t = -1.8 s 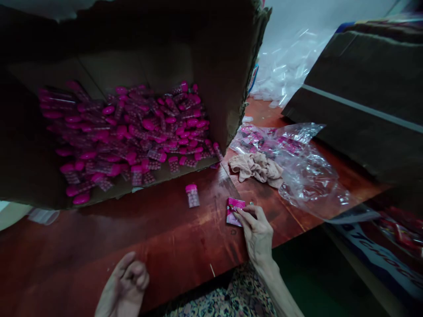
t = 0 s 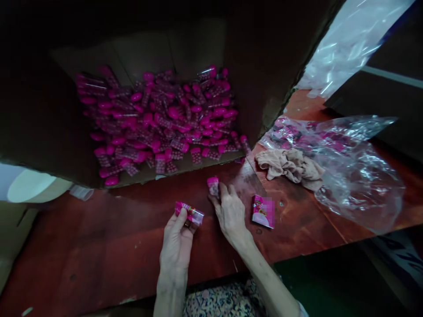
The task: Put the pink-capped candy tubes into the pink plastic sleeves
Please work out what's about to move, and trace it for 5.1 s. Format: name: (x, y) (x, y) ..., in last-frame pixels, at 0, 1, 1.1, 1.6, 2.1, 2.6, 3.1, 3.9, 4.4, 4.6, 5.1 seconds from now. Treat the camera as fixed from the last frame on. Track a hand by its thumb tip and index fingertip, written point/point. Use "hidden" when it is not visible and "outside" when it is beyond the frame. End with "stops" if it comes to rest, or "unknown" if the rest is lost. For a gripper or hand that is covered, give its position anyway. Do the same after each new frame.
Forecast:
pink printed plastic sleeve: (189, 214) (194, 204) (194, 204) (201, 201) (204, 199) (207, 202) (204, 206) (199, 209) (196, 213) (191, 215) (187, 213)
pink-capped candy tube: (213, 188) (214, 217) (214, 217) (216, 218) (216, 218) (217, 220) (215, 223) (206, 224) (205, 226) (202, 227) (200, 225)
left hand: (185, 208)/(183, 207) (196, 203)/(194, 199) (201, 204)/(196, 199) (204, 204)/(206, 199) (208, 204)/(213, 199) (215, 212)/(221, 208) (213, 216)/(216, 211) (199, 214)/(210, 213) (199, 219)/(209, 224) (190, 216)/(204, 216) (188, 215)/(201, 212)
right hand: (214, 194)/(218, 184) (215, 225)/(211, 216) (215, 224)/(212, 214) (217, 227)/(214, 212) (219, 227)/(215, 208) (218, 229)/(212, 215) unknown

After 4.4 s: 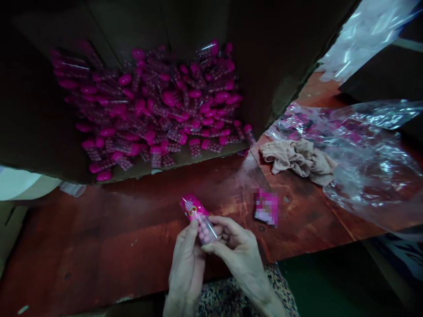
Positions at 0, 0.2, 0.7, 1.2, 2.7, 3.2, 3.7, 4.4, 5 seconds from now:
pink printed plastic sleeve: (195, 212) (189, 214) (185, 213) (184, 212) (203, 213) (118, 249) hidden hidden hidden
pink-capped candy tube: (204, 227) (202, 228) (199, 227) (200, 223) (209, 218) (123, 251) hidden hidden hidden
left hand: (198, 219)/(209, 224) (188, 216)/(204, 215) (186, 215)/(200, 211) (183, 212)/(197, 207) (204, 218)/(217, 211) (146, 224)/(156, 222) (176, 233)/(181, 222) (281, 153)/(280, 156) (267, 212)/(266, 210)
right hand: (206, 244)/(206, 221) (207, 247)/(205, 222) (208, 242)/(204, 220) (211, 238)/(207, 215) (211, 230)/(213, 221) (257, 195)/(258, 181) (280, 164)/(279, 177) (266, 202)/(266, 196) (269, 200)/(271, 190)

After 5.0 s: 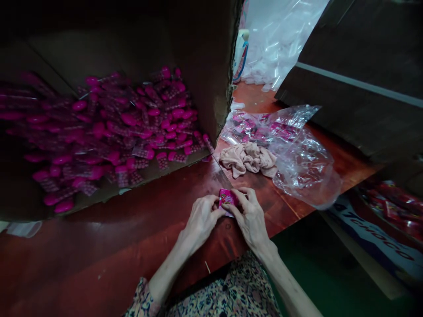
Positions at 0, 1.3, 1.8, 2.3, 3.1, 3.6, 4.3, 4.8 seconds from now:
pink printed plastic sleeve: (227, 202) (216, 222) (194, 229) (181, 221) (195, 218) (189, 208) (183, 213) (176, 225)
left hand: (226, 210)/(226, 209) (208, 213)/(208, 218) (188, 204)/(191, 223) unknown
right hand: (228, 199)/(229, 190) (223, 200)/(221, 212) (189, 217)/(190, 231) (178, 214)/(185, 223) (198, 192)/(196, 204) (195, 210)/(194, 216) (193, 202)/(191, 215) (173, 215)/(175, 224)

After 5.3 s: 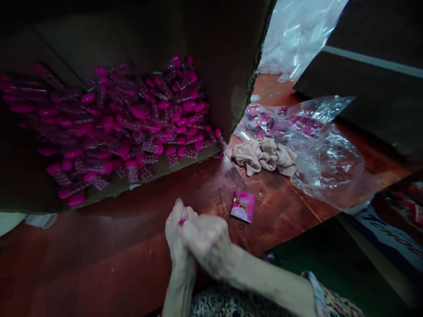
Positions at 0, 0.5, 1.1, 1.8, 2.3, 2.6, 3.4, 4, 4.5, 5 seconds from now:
pink printed plastic sleeve: (182, 221) (193, 229) (207, 215) (216, 205) (224, 204) (227, 204) (200, 212) (170, 212) (165, 219) (151, 222)
pink printed plastic sleeve: hidden hidden (203, 220) (204, 216) (210, 214) (211, 213) (200, 212) stops
left hand: (185, 199)/(182, 219) (180, 196)/(180, 219) (201, 210)/(196, 200) (201, 205)/(197, 197) (204, 202)/(209, 194) (202, 201)/(206, 195) (196, 203)/(193, 205) (165, 211)/(161, 203) (164, 220)/(161, 221) (143, 210)/(140, 217)
right hand: (188, 215)/(188, 226) (209, 199)/(198, 199) (217, 206)/(215, 208) (229, 204)/(224, 206) (235, 201)/(230, 208) (238, 200)/(233, 208) (206, 214)/(205, 228) (181, 213)/(180, 226) (175, 219)/(174, 228) unknown

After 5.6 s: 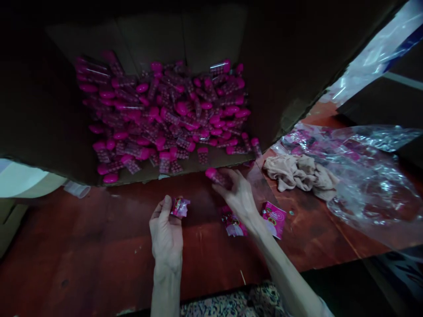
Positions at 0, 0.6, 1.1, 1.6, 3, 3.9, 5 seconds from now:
pink printed plastic sleeve: (179, 207) (193, 210) (201, 212) (200, 213) (195, 209) (198, 210) (208, 192)
pink-capped candy tube: (217, 178) (213, 194) (213, 194) (213, 194) (212, 193) (225, 215) (228, 214)
left hand: (170, 196)/(167, 198) (183, 202)/(184, 206) (191, 199)/(198, 199) (189, 201)/(193, 203) (190, 202)/(188, 204) (201, 201)/(200, 200) (221, 198)/(218, 199)
right hand: (218, 183)/(217, 173) (214, 208)/(207, 207) (208, 213)/(207, 217) (211, 211)/(202, 215) (216, 197)/(217, 190) (227, 221)/(221, 218) (227, 220)/(225, 218)

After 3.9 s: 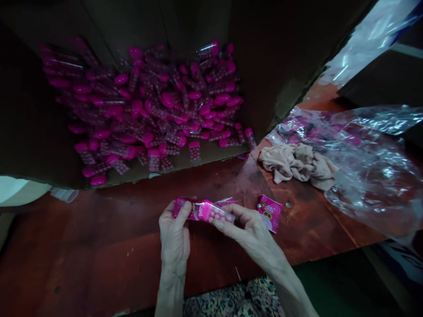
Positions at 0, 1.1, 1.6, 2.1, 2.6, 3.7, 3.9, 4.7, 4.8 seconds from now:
pink printed plastic sleeve: (187, 210) (198, 190) (200, 189) (203, 195) (196, 198) (199, 199) (202, 201) (207, 212) (212, 217)
pink-capped candy tube: (215, 213) (219, 212) (221, 212) (221, 214) (214, 218) (216, 220) (217, 216) (213, 218) (216, 223)
left hand: (190, 200)/(189, 199) (210, 196)/(208, 196) (208, 201)/(213, 202) (215, 206)/(217, 204) (205, 206)/(212, 205) (203, 211)/(210, 214) (204, 211)/(214, 210) (219, 221)/(221, 227) (224, 225)/(227, 231)
right hand: (217, 220)/(212, 216) (217, 219)/(217, 216) (219, 219)/(217, 220) (217, 221)/(215, 221) (211, 225)/(209, 225) (211, 226)/(210, 218) (212, 222)/(209, 221) (211, 238)/(213, 207) (212, 240)/(211, 211)

